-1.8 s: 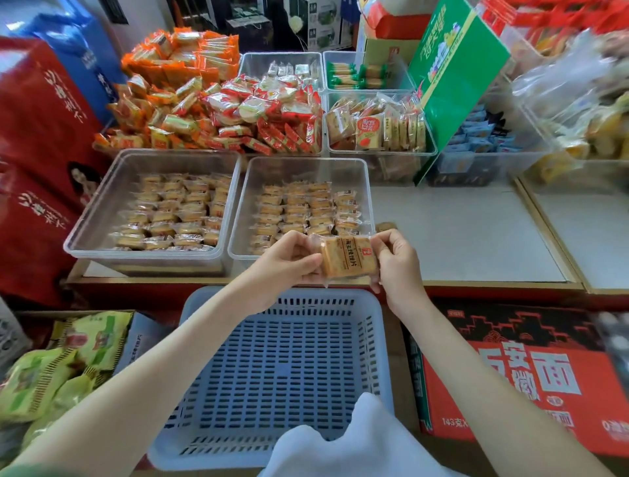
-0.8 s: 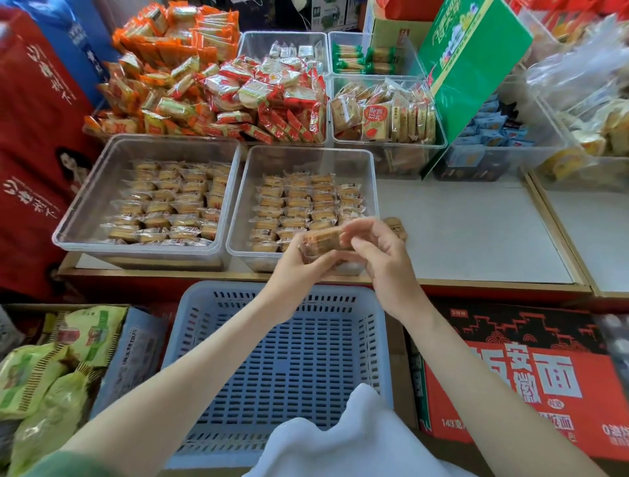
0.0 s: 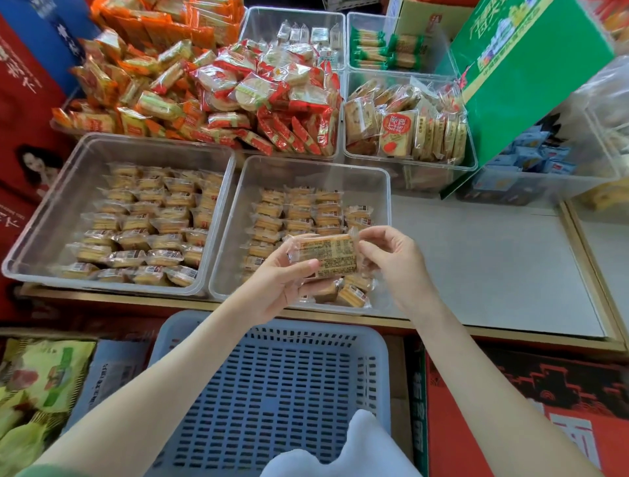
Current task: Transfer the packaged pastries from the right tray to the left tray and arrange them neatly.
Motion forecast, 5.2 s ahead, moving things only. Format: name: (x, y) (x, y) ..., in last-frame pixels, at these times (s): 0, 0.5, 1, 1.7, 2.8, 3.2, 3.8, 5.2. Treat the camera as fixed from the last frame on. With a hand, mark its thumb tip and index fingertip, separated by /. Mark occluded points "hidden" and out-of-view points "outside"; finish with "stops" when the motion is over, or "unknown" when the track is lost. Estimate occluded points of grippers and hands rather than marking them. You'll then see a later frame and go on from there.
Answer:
clear-wrapped golden pastry: (327, 256) (360, 185) (355, 197) hidden (357, 203) stops
clear-wrapped golden pastry: (358, 212) (358, 212) (358, 212) (356, 194) (369, 342) (374, 352) (382, 339) (336, 240)
left hand: (319, 264)/(324, 241) (347, 195)/(345, 180) (336, 228)/(331, 197) (339, 222)/(329, 190) (333, 362)/(330, 364) (331, 361)/(336, 367) (335, 338)/(336, 338) (328, 234)/(330, 235)
right hand: (361, 243)/(358, 237) (355, 189)/(356, 169) (379, 200)/(365, 187) (362, 192)/(364, 192) (411, 338)/(401, 334) (418, 352)/(411, 353) (423, 342)/(418, 345) (369, 241)/(371, 218)

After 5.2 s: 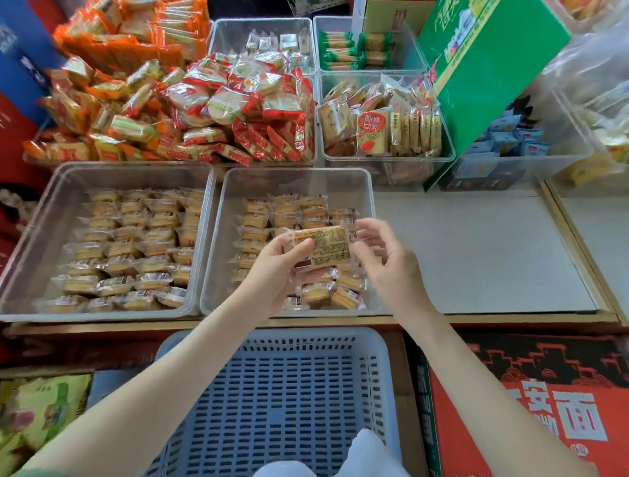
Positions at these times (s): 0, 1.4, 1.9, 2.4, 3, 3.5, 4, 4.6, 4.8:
clear-wrapped golden pastry: (320, 246) (349, 218) hidden hidden hidden (343, 213) stops
clear-wrapped golden pastry: (345, 225) (345, 225) hidden hidden (344, 216) (342, 326) (361, 374) (387, 375) (384, 362)
left hand: (312, 240)/(315, 241) (332, 223)/(336, 200) (336, 230)/(337, 201) (339, 232)/(335, 200) (327, 223)/(329, 220) (306, 346)/(311, 340) (326, 390)/(322, 387) (338, 423)/(350, 384) (334, 405)/(341, 354)
right hand: (353, 244)/(353, 220) (367, 218)/(352, 207) (341, 235)/(346, 206) (342, 240)/(346, 223) (357, 209)/(358, 203) (376, 311)/(350, 311) (404, 355)/(397, 360) (434, 348)/(425, 363) (435, 340)/(423, 353)

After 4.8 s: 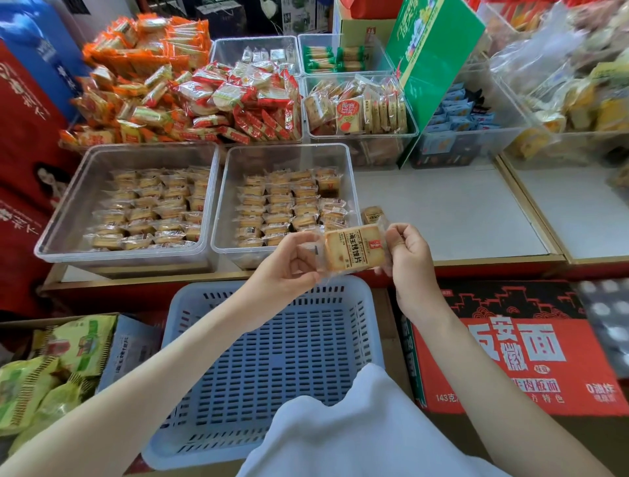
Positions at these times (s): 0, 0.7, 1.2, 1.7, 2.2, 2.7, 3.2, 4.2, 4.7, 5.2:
clear-wrapped golden pastry: (355, 248) (312, 238) (305, 236) (330, 176) (328, 193) stops
clear-wrapped golden pastry: (332, 206) (332, 206) (332, 206) hidden hidden hidden (328, 204) (312, 216) (324, 258) (343, 253)
left hand: (318, 276)/(322, 239) (306, 240)/(309, 226) (296, 236)/(303, 224) (306, 160)/(321, 171) (313, 208)/(305, 183) (312, 207)/(306, 183) (311, 207)/(306, 186) (309, 225)/(307, 203) (305, 251)/(303, 253) (326, 274)/(313, 260)
right hand: (391, 229)/(382, 237) (340, 218)/(337, 201) (334, 221)/(328, 216) (317, 176)/(323, 158) (338, 188)/(329, 177) (338, 209)/(331, 200) (331, 198)/(325, 199) (319, 227)/(313, 196) (356, 235)/(342, 243) (373, 227)/(357, 231)

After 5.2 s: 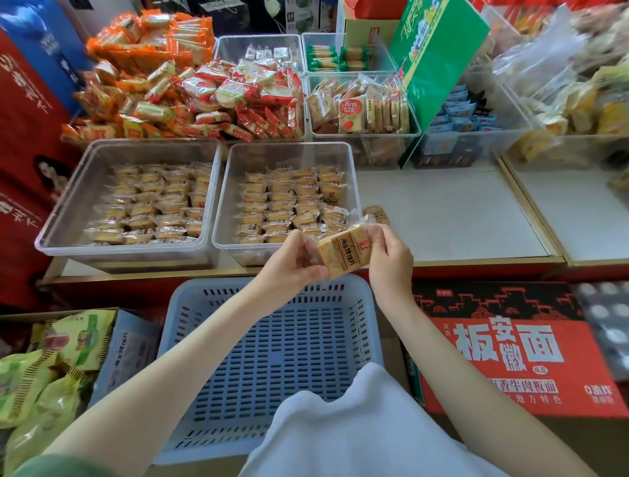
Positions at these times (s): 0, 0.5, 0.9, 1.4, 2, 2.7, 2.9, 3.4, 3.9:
clear-wrapped golden pastry: (345, 250) (349, 242) (336, 224) (307, 206) (309, 187) (337, 186) (332, 201) stops
clear-wrapped golden pastry: (334, 213) (334, 213) (334, 213) (334, 213) (334, 213) (334, 213) (334, 213) (331, 204) (328, 195)
left hand: (328, 271)/(314, 257) (326, 267)/(326, 231) (340, 224)/(332, 212) (299, 206)/(312, 205) (295, 182)/(303, 181) (318, 210)/(321, 181) (320, 223)/(315, 194) (318, 221)/(313, 191) (299, 205)/(298, 189)
right hand: (375, 225)/(359, 229) (373, 229)/(357, 231) (355, 207)/(344, 209) (331, 205)/(325, 196) (335, 180)/(329, 177) (333, 184)/(328, 167) (340, 193)/(328, 189) (331, 203)/(327, 195) (337, 190)/(331, 184)

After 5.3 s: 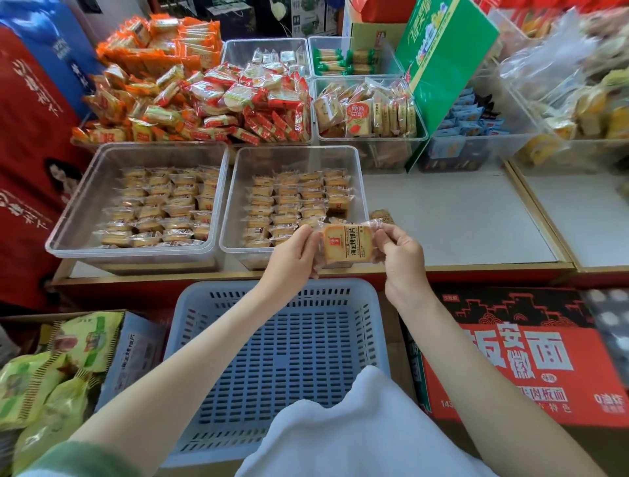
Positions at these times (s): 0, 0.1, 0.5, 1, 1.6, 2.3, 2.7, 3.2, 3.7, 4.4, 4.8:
clear-wrapped golden pastry: (348, 243) (352, 241) (354, 235) (334, 207) (315, 222) (311, 209) (343, 194) (335, 213) (340, 210) stops
clear-wrapped golden pastry: (338, 222) (338, 222) (338, 222) (338, 222) (338, 222) (338, 222) (338, 222) (338, 222) (338, 219) (338, 212) (350, 232)
left hand: (316, 233)/(318, 251) (318, 235)/(320, 251) (328, 254)/(327, 245) (349, 212)/(345, 206) (304, 214)/(310, 196) (292, 197)/(304, 193) (332, 203)/(328, 190) (325, 238)/(320, 203) (324, 232)/(319, 197) (316, 210)/(318, 204) (324, 227)/(324, 229)
right hand: (379, 233)/(367, 228) (379, 230)/(370, 225) (374, 225)/(369, 221) (336, 209)/(326, 205) (335, 209)/(333, 199) (320, 205)/(329, 184) (344, 193)/(343, 179) (346, 202)/(339, 190) (342, 224)/(333, 214) (354, 198)/(349, 195) (381, 216)/(371, 224)

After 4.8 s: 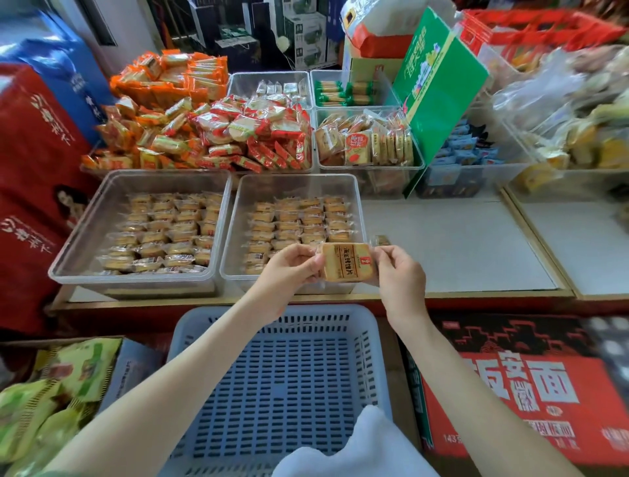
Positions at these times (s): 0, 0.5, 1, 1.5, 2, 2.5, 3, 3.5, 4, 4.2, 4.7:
clear-wrapped golden pastry: (348, 263) (359, 257) (332, 252) (313, 247) (309, 248) (317, 231) (336, 236) (337, 239) (338, 241) hidden hidden
clear-wrapped golden pastry: (340, 263) (340, 263) (340, 263) (340, 263) (340, 263) (340, 263) (340, 263) (339, 259) (338, 255) (335, 248) (327, 253)
left hand: (322, 257)/(323, 259) (329, 254)/(330, 242) (310, 250)/(297, 229) (305, 252)/(311, 240) (302, 254)/(308, 244) (316, 227)/(320, 231) (326, 265)/(320, 228) (323, 267)/(318, 230) (299, 254)/(298, 218) (299, 263)/(297, 224) (318, 263)/(321, 237)
right hand: (378, 247)/(368, 254) (396, 243)/(386, 252) (361, 232)/(357, 241) (337, 235)/(331, 227) (337, 240)/(330, 236) (305, 250)/(316, 222) (348, 238)/(336, 230) (337, 256)/(329, 239) (347, 257)/(335, 257) (347, 255)/(338, 245) (341, 256)/(343, 236)

